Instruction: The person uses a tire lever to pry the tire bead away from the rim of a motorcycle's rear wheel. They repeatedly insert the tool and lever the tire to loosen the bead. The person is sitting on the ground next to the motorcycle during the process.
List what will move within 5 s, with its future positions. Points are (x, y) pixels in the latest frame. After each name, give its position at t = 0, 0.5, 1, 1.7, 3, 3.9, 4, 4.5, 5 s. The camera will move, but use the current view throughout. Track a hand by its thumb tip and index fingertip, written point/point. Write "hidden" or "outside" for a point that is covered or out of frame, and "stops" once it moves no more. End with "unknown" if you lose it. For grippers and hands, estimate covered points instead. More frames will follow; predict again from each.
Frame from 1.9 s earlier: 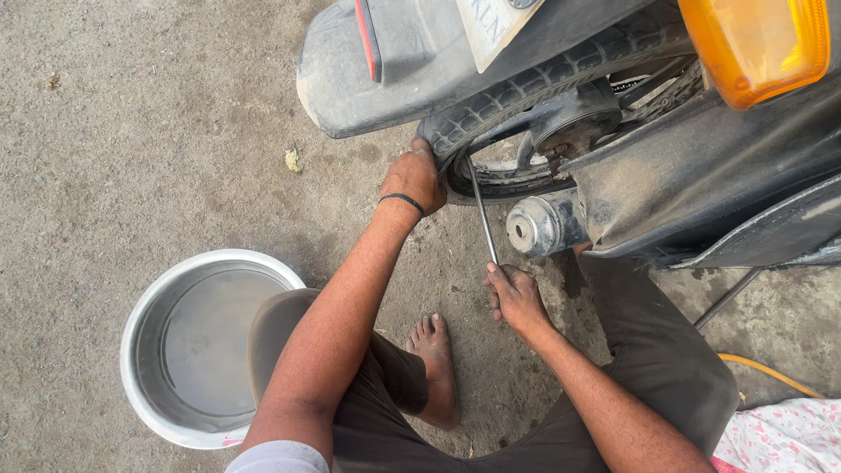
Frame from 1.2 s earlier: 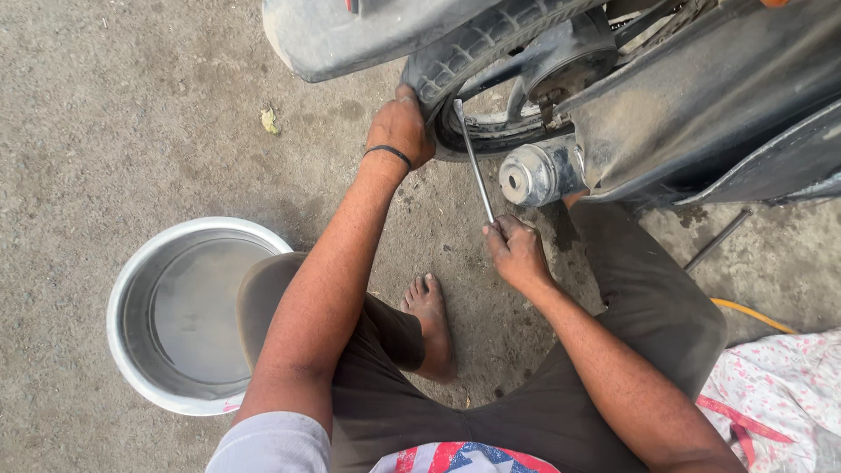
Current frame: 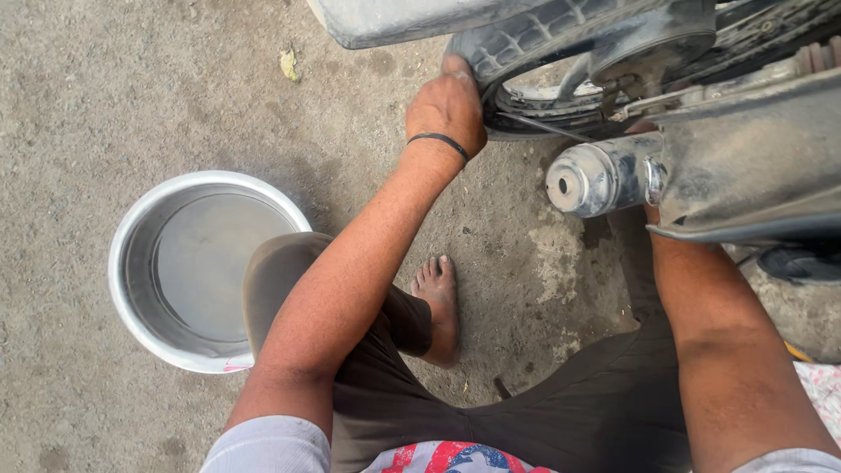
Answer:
long steel tire lever with red handle: (568, 133) (558, 124) (556, 126) (560, 139) (440, 185) (536, 148) (545, 147) (538, 131) (498, 180)
short flat-tip lever with dark red handle: hidden hidden (454, 156) (443, 171) hidden (490, 92) (490, 91) (486, 103) (483, 87)
motorcycle rear wheel with black tire: (611, 55) (600, 55) (601, 60) (597, 61) (595, 71) (605, 77) (607, 74) (587, 78) (595, 68)
left hand: (467, 114)/(452, 80) (468, 110)/(455, 90) (488, 110)/(465, 39) (479, 95)/(473, 40) (483, 84)/(441, 23) (523, 70)/(501, 72) (526, 73)/(501, 71) (525, 87)/(501, 90) (521, 70)/(514, 73)
right hand: (609, 136)/(629, 140) (589, 132)/(607, 133) (578, 131)/(595, 129) (569, 144)/(590, 142) (415, 206)/(415, 225) (539, 174)/(550, 187) (555, 166)/(570, 178) (530, 144)/(548, 136) (491, 175)/(499, 209)

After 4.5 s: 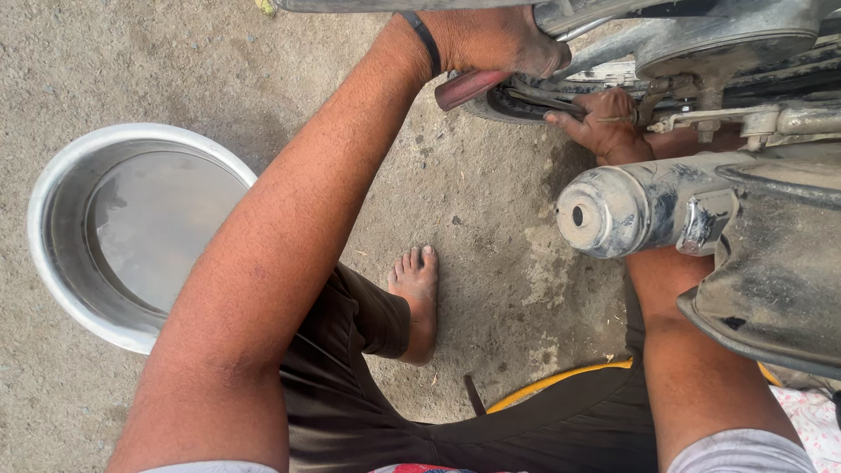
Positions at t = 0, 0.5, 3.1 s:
long steel tire lever with red handle: (559, 106) (504, 168) (452, 133)
short flat-tip lever with dark red handle: (506, 72) (505, 50) (509, 55)
motorcycle rear wheel with black tire: (644, 59) (659, 48) (647, 78)
left hand: (560, 59)/(527, 57) (559, 36)/(549, 36) (551, 44)/(530, 35)
right hand: (548, 122)/(570, 113) (497, 160)/(500, 203) (423, 137)/(438, 156)

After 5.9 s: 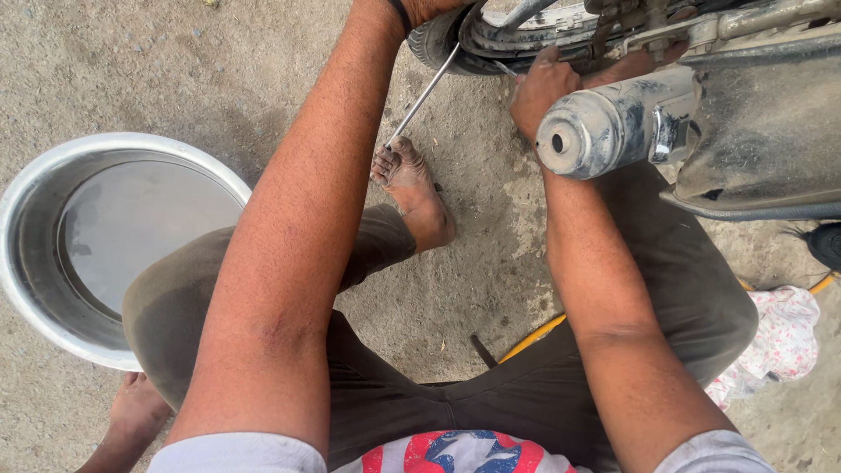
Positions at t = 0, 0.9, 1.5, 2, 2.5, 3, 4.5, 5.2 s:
long steel tire lever with red handle: (415, 108) (415, 108) (415, 108) (415, 108) (415, 108) (415, 108) (393, 37) (389, 37)
short flat-tip lever with dark red handle: (515, 75) (493, 110) (489, 110) (461, 101) (450, 80) (444, 71) (539, 66) (510, 72)
right hand: (525, 87)/(552, 63) (483, 107)/(490, 115) (478, 106)/(485, 114) (455, 85)/(452, 96) (433, 58)/(430, 80) (424, 57)/(426, 81) (524, 72)/(544, 73) (511, 60)/(534, 77)

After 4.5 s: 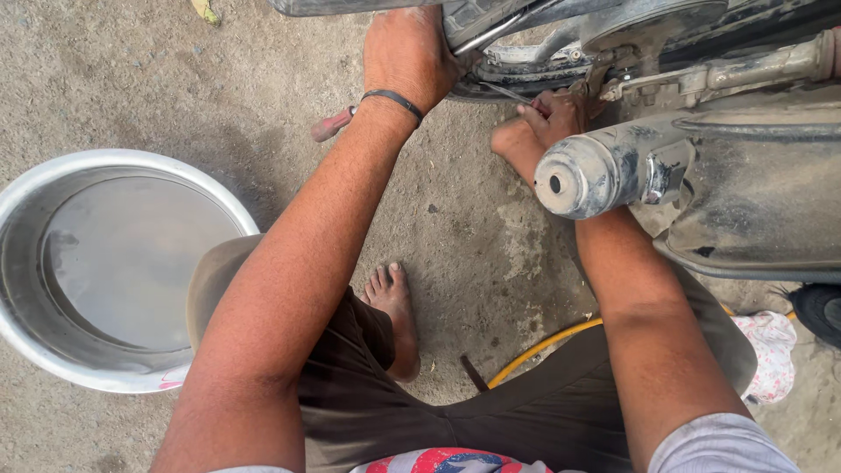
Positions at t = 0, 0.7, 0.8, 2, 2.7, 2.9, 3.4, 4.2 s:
long steel tire lever with red handle: (394, 89) (390, 84) (389, 79) (398, 97) (307, 205) stops
short flat-tip lever with dark red handle: (532, 104) (505, 108) (498, 109) (462, 181) (445, 270) (440, 258) (528, 147) (516, 145)
motorcycle rear wheel with black tire: (611, 37) (601, 39) (606, 33) (619, 65) (618, 50) (601, 58) (628, 77) (628, 61)
left hand: (461, 47)/(439, 23) (463, 53)/(436, 27) (462, 55)/(433, 23) (459, 85)/(450, 30) (481, 85)/(441, 10) (506, 54)/outside (588, 24)/(520, 32) (588, 17)/(528, 32)
right hand: (518, 109)/(537, 111) (506, 98)/(528, 113) (523, 97)/(542, 119) (448, 183)/(455, 189) (456, 282)/(455, 270) (456, 274)/(450, 257) (539, 157)/(535, 156) (515, 155)/(512, 171)

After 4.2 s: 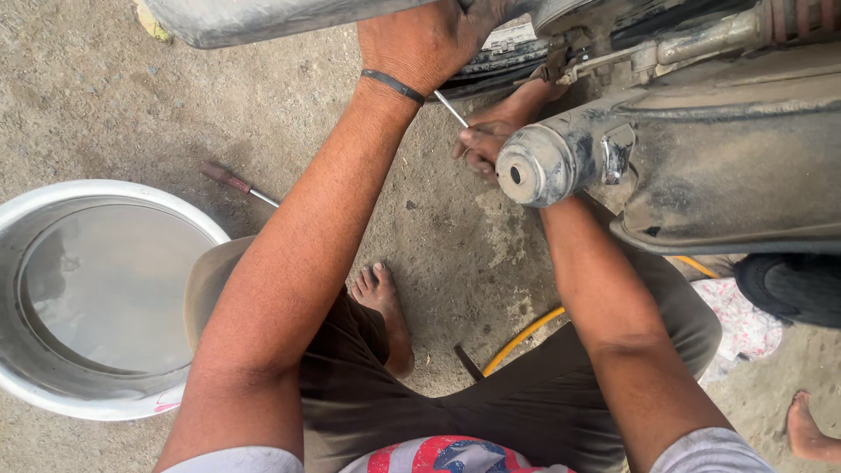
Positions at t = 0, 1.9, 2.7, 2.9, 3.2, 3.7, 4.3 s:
short flat-tip lever with dark red handle: (467, 126) hidden hidden (437, 122) (490, 106) (476, 99) (461, 114)
motorcycle rear wheel with black tire: (545, 33) hidden hidden hidden (556, 15) (546, 17) outside
right hand: (467, 137)/(467, 152) (370, 145)/(367, 151) (333, 112)/(340, 122) (419, 136)/(421, 131) (495, 108)/(494, 115) (477, 97)/(470, 105) (460, 121)/(462, 145)

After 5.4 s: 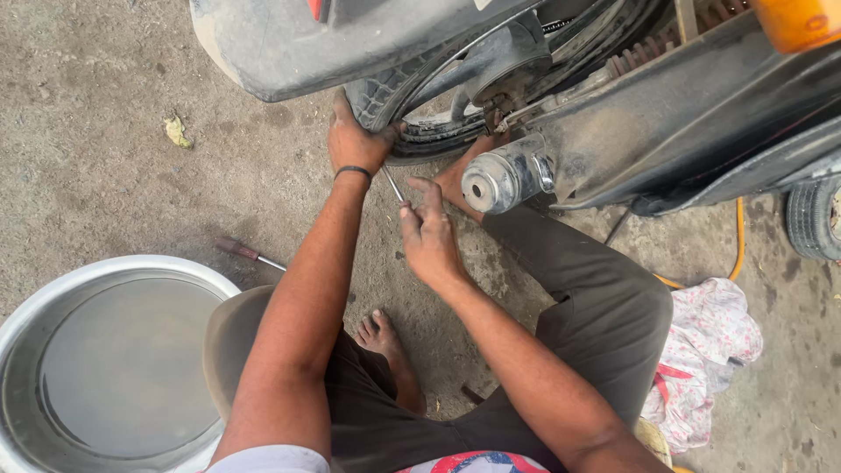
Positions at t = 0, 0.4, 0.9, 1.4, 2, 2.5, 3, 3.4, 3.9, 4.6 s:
short flat-tip lever with dark red handle: (403, 202) (469, 117) (455, 109) (463, 251) (459, 248) (434, 257) (439, 181) (445, 154) (438, 152) (436, 147)
motorcycle rear wheel with black tire: (493, 76) (482, 75) (469, 82) (482, 74) (497, 64) (492, 60) (461, 89) (483, 92) (484, 88) (491, 67)
left hand: (403, 127)/(343, 91) (429, 72)/(394, 67) (418, 62)/(378, 41) unknown
right hand: (411, 217)/(415, 194) (468, 137)/(480, 123) (459, 131)/(464, 123) (469, 269)/(469, 254) (467, 268)/(466, 253) (434, 277)/(442, 255) (448, 191)/(452, 190) (454, 153)/(449, 161) (444, 156)/(440, 162) (439, 150)/(438, 148)

